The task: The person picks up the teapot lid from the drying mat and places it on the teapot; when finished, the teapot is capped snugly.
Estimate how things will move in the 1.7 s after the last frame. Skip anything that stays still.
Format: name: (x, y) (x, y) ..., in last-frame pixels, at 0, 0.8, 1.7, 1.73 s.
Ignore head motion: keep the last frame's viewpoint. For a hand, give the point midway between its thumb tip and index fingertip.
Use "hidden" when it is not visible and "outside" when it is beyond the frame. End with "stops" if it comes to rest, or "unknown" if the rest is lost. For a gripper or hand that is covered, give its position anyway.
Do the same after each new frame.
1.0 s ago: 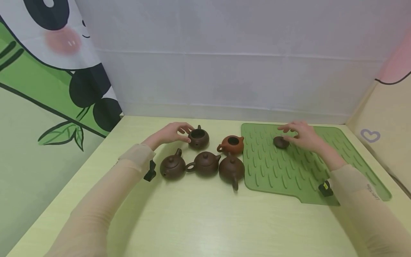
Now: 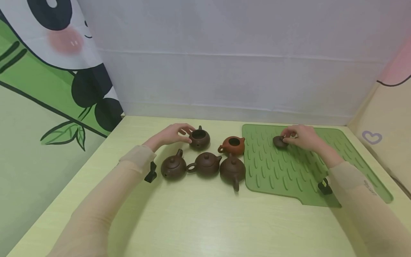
dark brown teapot lid: (280, 142) (259, 126) (227, 120) (227, 120)
right hand: (275, 139) (255, 124) (224, 118) (223, 118)

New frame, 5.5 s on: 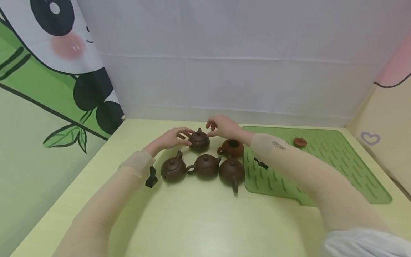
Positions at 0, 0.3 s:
right hand: (201, 132) (210, 129)

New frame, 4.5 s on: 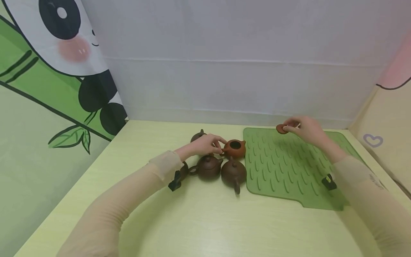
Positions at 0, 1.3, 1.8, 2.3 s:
reddish-orange teapot lid: (283, 129) (238, 136) (235, 142) (235, 144)
right hand: (277, 128) (234, 135) (229, 140) (229, 142)

